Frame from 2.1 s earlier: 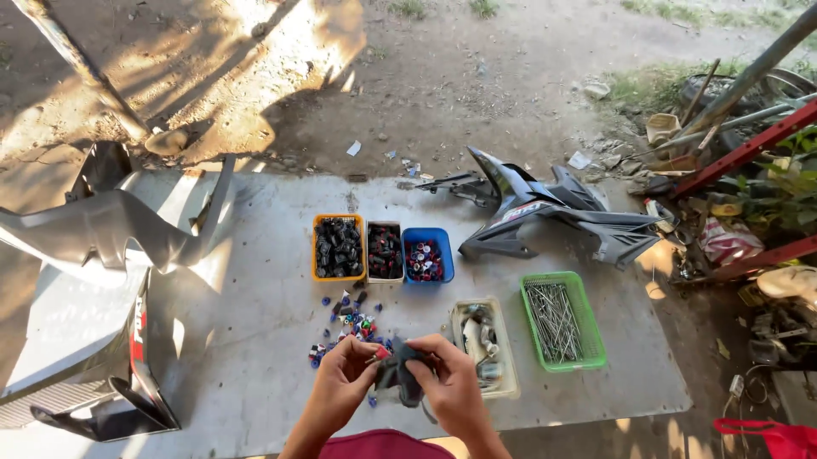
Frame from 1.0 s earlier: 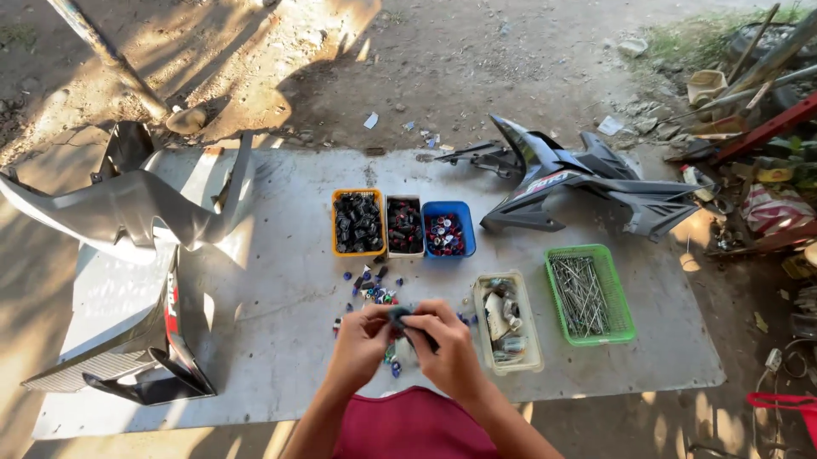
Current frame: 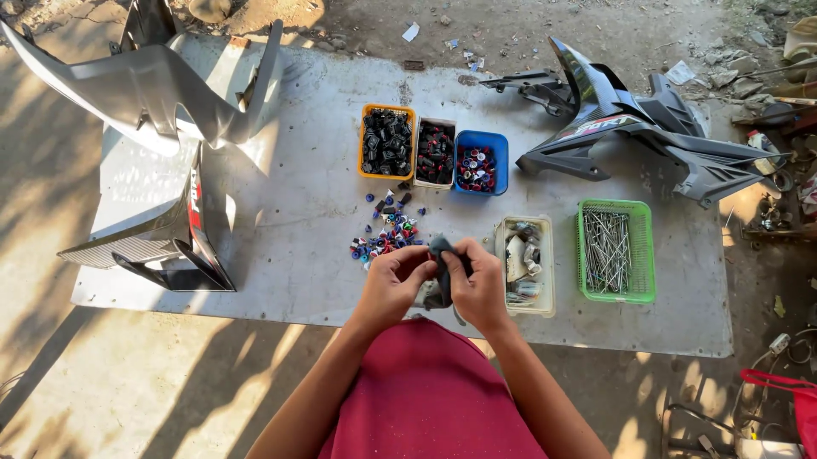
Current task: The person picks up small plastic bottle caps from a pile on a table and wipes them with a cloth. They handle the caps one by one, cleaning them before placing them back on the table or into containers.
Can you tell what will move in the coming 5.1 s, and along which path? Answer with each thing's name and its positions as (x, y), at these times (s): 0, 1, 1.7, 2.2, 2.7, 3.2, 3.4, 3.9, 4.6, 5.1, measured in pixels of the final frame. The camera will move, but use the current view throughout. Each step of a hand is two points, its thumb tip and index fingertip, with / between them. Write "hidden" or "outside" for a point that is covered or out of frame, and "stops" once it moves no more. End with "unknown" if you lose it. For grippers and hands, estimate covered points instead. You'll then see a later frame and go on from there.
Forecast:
blue-grey cloth: (438, 272) (439, 304) (441, 275) (454, 249) (457, 293) (445, 292) (439, 277) (438, 287) (436, 277) (436, 264)
white plastic cap: hidden hidden (442, 238) (445, 229) (439, 236) (430, 245) (425, 251) (431, 240) (430, 257) (425, 252)
left hand: (440, 265)/(443, 251) (433, 241)/(436, 240) (444, 238)/(444, 229) (447, 237)/(447, 221) (433, 272)/(458, 231) (423, 265)/(435, 231) (426, 246)/(427, 242) (436, 248)/(435, 235) (432, 270)/(433, 248) (427, 256)/(425, 250)
right hand: (446, 251)/(443, 264) (450, 246)/(449, 262) (465, 260)/(459, 266) (463, 248)/(473, 235) (448, 266)/(443, 272) (448, 264)/(441, 262) (442, 263)/(445, 259) (443, 246)/(436, 248) (444, 246)/(426, 250) (442, 244)/(439, 252)

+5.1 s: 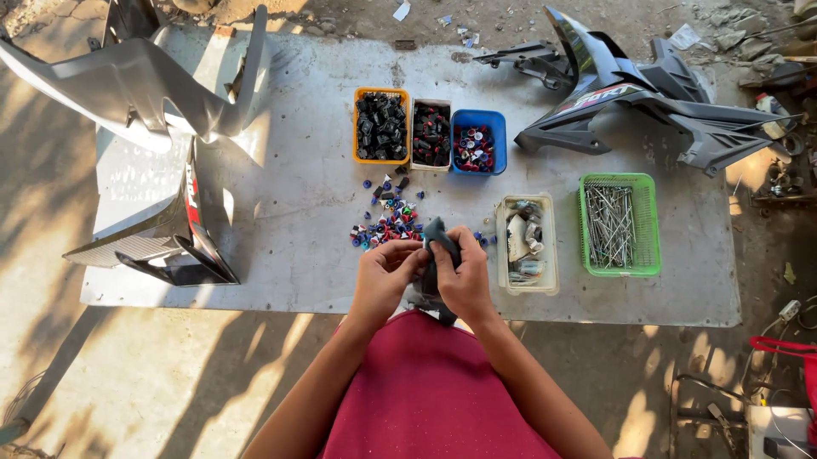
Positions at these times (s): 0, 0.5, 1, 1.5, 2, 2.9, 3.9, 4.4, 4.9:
blue-grey cloth: (435, 261) (432, 285) (441, 273) (447, 252) (444, 256) (428, 250) (448, 276) (439, 262) (450, 241)
white plastic cap: (424, 249) (420, 253) (412, 221) hidden hidden hidden hidden hidden hidden
red plastic cap: hidden hidden hidden hidden (448, 229) (421, 238) hidden hidden hidden
left hand: (426, 254)/(424, 247) (417, 259)/(417, 259) (409, 223)/(410, 225) (452, 170)/(451, 163) (448, 230)/(445, 228) (412, 235)/(410, 238) (432, 265)/(431, 195) (434, 241)/(434, 223) (440, 240)/(444, 243)
right hand: (441, 240)/(438, 249) (432, 253)/(424, 251) (437, 246)/(436, 257) (477, 235)/(476, 240) (464, 243)/(467, 242) (429, 247)/(426, 239) (438, 250)/(433, 257) (442, 241)/(441, 235) (441, 250)/(452, 250)

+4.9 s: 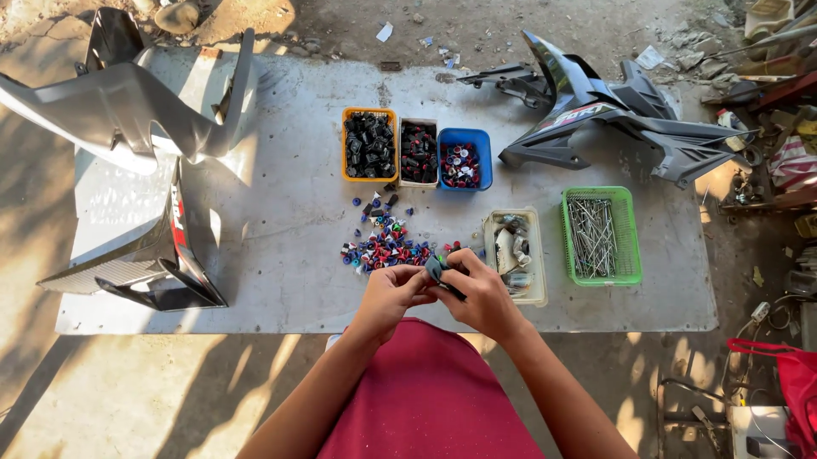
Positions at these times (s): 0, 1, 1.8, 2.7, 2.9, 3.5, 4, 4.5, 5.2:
blue-grey cloth: (440, 273) (420, 297) (434, 302) (443, 283) (441, 273) (427, 259) (425, 257) (422, 245) (426, 243)
red plastic cap: hidden (408, 273) (410, 231) hidden hidden hidden hidden hidden hidden
black plastic piece with red tip: hidden hidden hidden (440, 248) (441, 244) (429, 247) (411, 252) (419, 245) (418, 239)
left hand: (429, 271)/(434, 273) (412, 263)/(415, 251) (409, 231)/(407, 229) (435, 255)/(436, 249) (440, 250)/(440, 244) (421, 255)/(421, 248) (407, 256)/(409, 247) (420, 241)/(425, 233) (420, 236)/(419, 230)
right hand: (432, 282)/(443, 282) (415, 275)/(415, 267) (462, 262)/(452, 280) (459, 272)/(458, 270) (457, 266)/(460, 259) (427, 259)/(424, 260) (436, 235)/(429, 238) (430, 224)/(425, 232) (433, 223)/(429, 228)

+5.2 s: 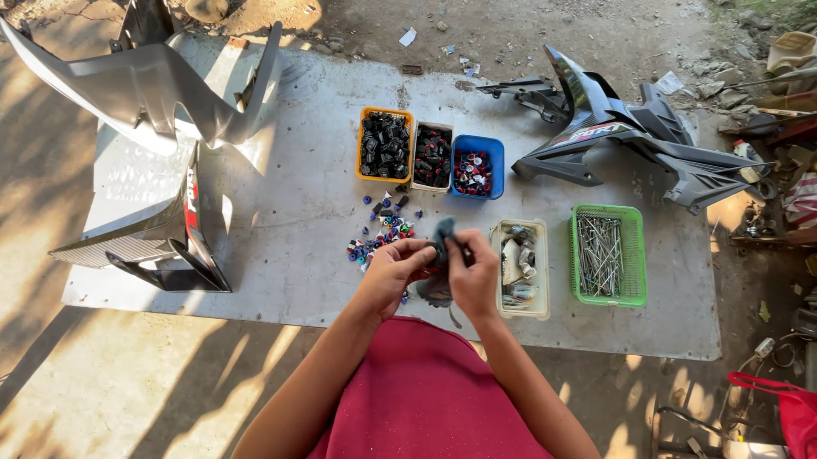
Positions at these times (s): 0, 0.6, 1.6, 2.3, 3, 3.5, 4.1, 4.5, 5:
blue-grey cloth: (440, 259) (435, 263) (439, 267) (426, 268) (416, 261) (418, 249) (415, 277) (428, 273) (423, 274)
black plastic piece with red tip: (431, 252) (424, 238) (423, 244) (422, 179) hidden hidden hidden hidden hidden
black plastic piece with red tip: (385, 212) (385, 212) (385, 212) (385, 212) (374, 201) (381, 209) (397, 227) (416, 249) (420, 228)
left hand: (434, 250)/(434, 244) (423, 237)/(427, 241) (428, 254)/(421, 232) (428, 189)/(432, 184) (379, 221)/(381, 209) (412, 248)/(413, 252) (411, 255)/(414, 258) (422, 254)/(423, 246) (414, 231)/(419, 224)
right hand: (449, 239)/(445, 244) (439, 255)/(446, 266) (448, 246)/(442, 251) (440, 261)/(447, 263) (434, 254)/(438, 255) (421, 247)/(424, 242) (419, 274)/(421, 271) (428, 261)/(432, 259) (419, 265)/(421, 266)

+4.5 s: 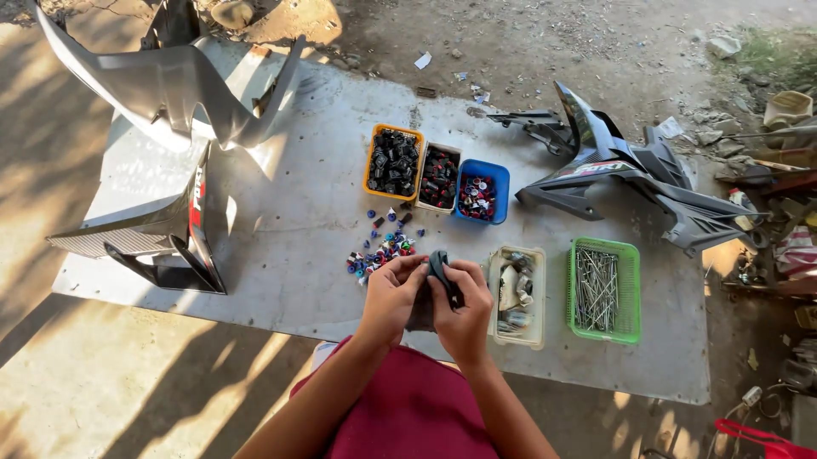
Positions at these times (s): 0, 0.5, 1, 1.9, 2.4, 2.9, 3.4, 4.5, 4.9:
blue-grey cloth: (433, 286) (427, 286) (443, 271) (463, 281) (446, 282) (448, 310) (432, 236) (412, 249) (416, 250)
black plastic piece with red tip: (423, 260) (428, 239) (430, 246) (433, 260) (425, 225) (421, 207) (418, 195) hidden hidden
left hand: (427, 266)/(428, 259) (421, 243)/(426, 236) (425, 249)/(445, 251) (420, 253)/(442, 256) (435, 273)/(441, 285) (428, 312)/(415, 316) (417, 198)/(418, 210) (349, 256)/(344, 249) (352, 242)/(348, 236)
right hand: (433, 273)/(438, 272) (424, 277)/(426, 278) (441, 262)/(444, 266) (481, 250)/(479, 255) (451, 263)/(445, 274) (429, 288)/(446, 308) (439, 215)/(437, 227) (417, 244)/(420, 242) (420, 253)/(422, 252)

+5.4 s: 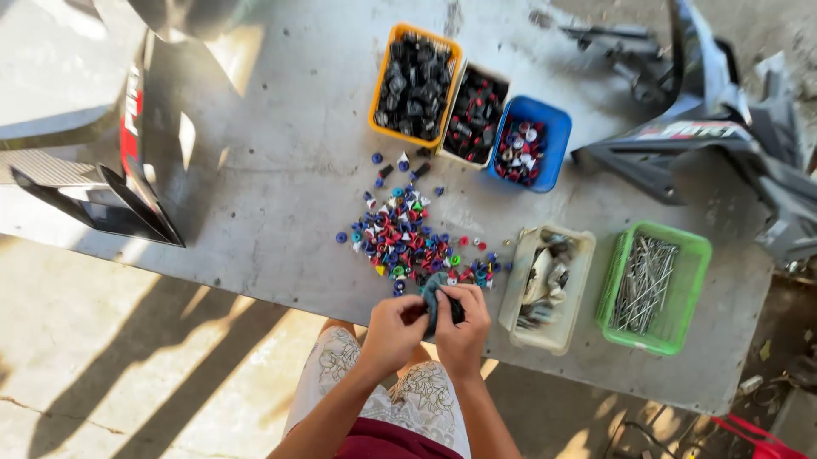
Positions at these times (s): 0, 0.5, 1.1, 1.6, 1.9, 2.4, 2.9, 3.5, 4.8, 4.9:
blue-grey cloth: (437, 301) (453, 403) outside (471, 455) outside outside outside outside (517, 430) (520, 425)
black plastic piece with red tip: hidden hidden (466, 424) (465, 409) (465, 400) (480, 411) (496, 423) hidden hidden hidden
left hand: (431, 322)/(435, 311) (442, 413)/(448, 392) (463, 439)/(462, 404) (448, 406)/(467, 391) (446, 382)/(477, 401) (473, 428)/(487, 438) (484, 418)/(486, 410) (482, 402)/(492, 404) (490, 392)/(499, 385) (500, 395)/(507, 386)
right hand: (437, 291)/(437, 291) (457, 413)/(457, 405) (532, 451)/(522, 443) (470, 453)/outside outside outside (548, 451)/outside (511, 445)/outside (530, 422)/(525, 436) (535, 410)/(524, 421)

